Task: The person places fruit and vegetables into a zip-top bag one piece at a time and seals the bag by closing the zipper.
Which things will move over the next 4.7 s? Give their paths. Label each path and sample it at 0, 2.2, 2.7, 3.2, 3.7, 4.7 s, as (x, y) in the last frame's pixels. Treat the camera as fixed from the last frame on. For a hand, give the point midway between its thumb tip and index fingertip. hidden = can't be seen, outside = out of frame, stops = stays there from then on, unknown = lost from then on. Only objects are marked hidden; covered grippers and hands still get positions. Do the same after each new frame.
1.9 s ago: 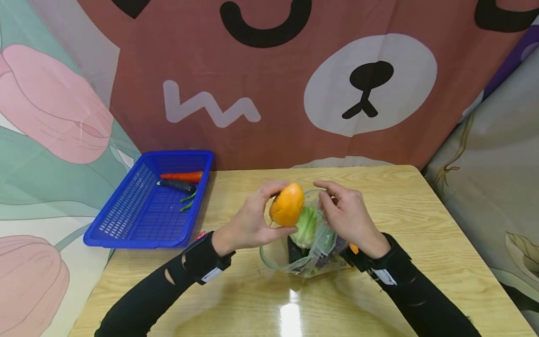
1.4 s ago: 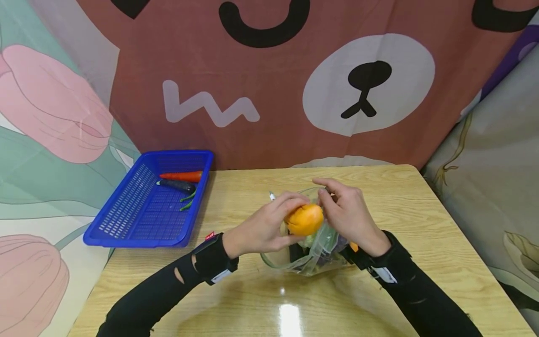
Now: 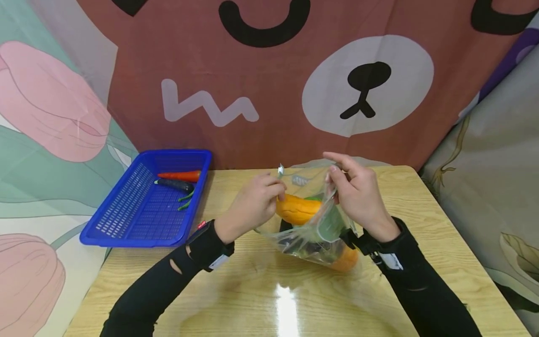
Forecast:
orange papaya: (297, 210) (294, 222) stops
slender dark eggplant: (175, 185) (174, 186) (171, 187) (180, 167) (222, 166) (274, 206)
clear zip-top bag: (312, 220) (304, 226) (300, 226) (302, 226) stops
left hand: (278, 193) (178, 195) (178, 193) (184, 166) (227, 164) (278, 211)
right hand: (328, 160) (325, 172) stops

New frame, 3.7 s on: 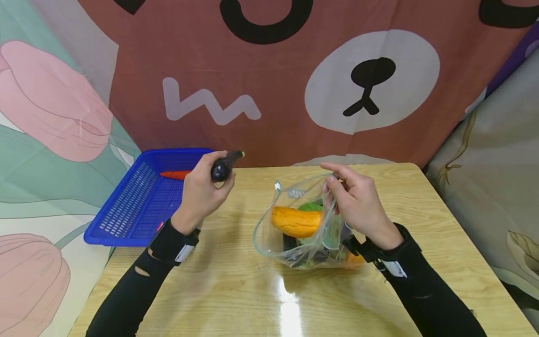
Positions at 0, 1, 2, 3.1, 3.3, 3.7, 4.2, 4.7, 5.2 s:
slender dark eggplant: (225, 166) (277, 207) (313, 203) (319, 205) stops
long red pepper: (179, 175) (179, 175) (179, 175) (179, 175) (179, 175) (179, 175) (179, 175) (193, 171) (190, 170)
left hand: (229, 163) (282, 211) (312, 206) (214, 152) (205, 156) (195, 166) (191, 174) (191, 179) (198, 178)

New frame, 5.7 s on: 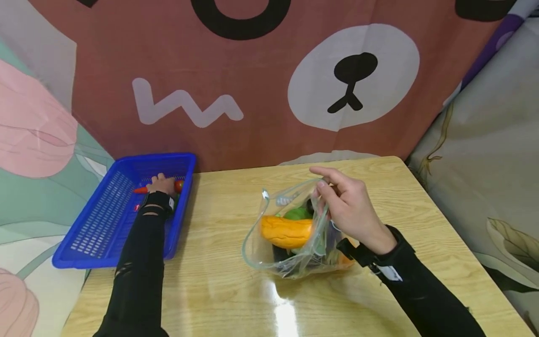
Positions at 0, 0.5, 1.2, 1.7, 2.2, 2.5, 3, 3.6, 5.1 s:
long red pepper: (165, 187) (167, 197) (152, 174) (175, 157) (204, 176) (223, 194) (262, 211) (283, 216) (291, 210)
left hand: (176, 188) (171, 201) (160, 173) (184, 158) (212, 171) (231, 189) (268, 209) (291, 219) (277, 208)
right hand: (314, 177) (312, 178) (308, 179) (309, 180) (309, 180) (309, 179) (308, 180) (309, 180) (303, 180)

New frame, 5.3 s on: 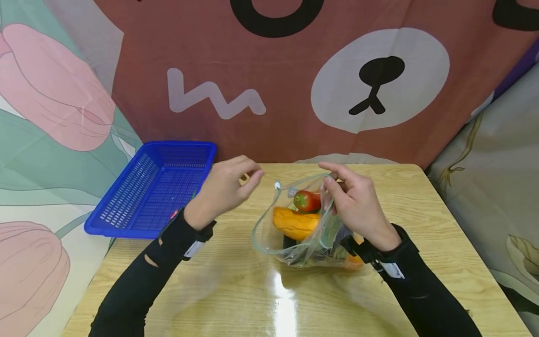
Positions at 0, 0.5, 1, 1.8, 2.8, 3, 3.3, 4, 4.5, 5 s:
bunch of green chilies: (191, 198) (191, 198) (191, 198) hidden (185, 158) (201, 154) (222, 156) (282, 201) (307, 209) (312, 207)
left hand: (263, 175) (199, 180) (194, 196) (191, 203) (179, 166) (193, 161) (217, 163) (279, 209) (314, 215) (319, 211)

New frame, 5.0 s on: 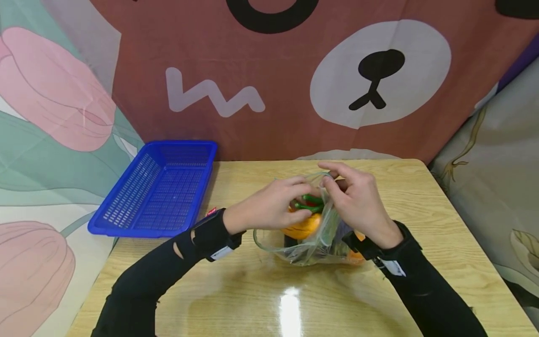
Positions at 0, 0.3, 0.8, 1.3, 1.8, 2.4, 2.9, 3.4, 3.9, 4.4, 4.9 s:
bunch of green chilies: (309, 203) (309, 205) (310, 205) (311, 229) stops
clear zip-top bag: (306, 225) (304, 224) (304, 225) (304, 224) (303, 225) (310, 220) (294, 214) (284, 206) (295, 208) (301, 214) (303, 215)
left hand: (318, 207) (314, 212) (309, 207) (270, 203) (273, 202) (281, 177) (293, 154) (295, 154) (299, 170) (329, 164) (323, 168)
right hand: (323, 172) (321, 173) (321, 172) (321, 171) (318, 176) (312, 184) (316, 162) (311, 151) (328, 156) (329, 162) (337, 162)

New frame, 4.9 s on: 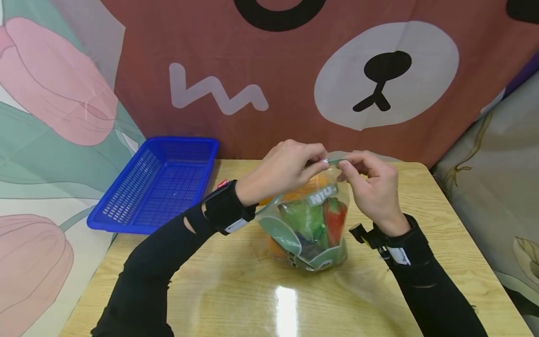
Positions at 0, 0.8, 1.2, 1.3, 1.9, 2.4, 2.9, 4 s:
clear zip-top bag: (306, 216) (305, 213) (307, 213) (307, 213) (309, 210) (311, 210) (329, 202) hidden
left hand: (327, 169) (294, 180) (276, 185) (272, 186) (246, 189) (260, 199) (266, 188) unknown
right hand: (342, 163) (357, 158) (367, 157) (369, 157) (383, 155) (383, 155) (398, 143) unknown

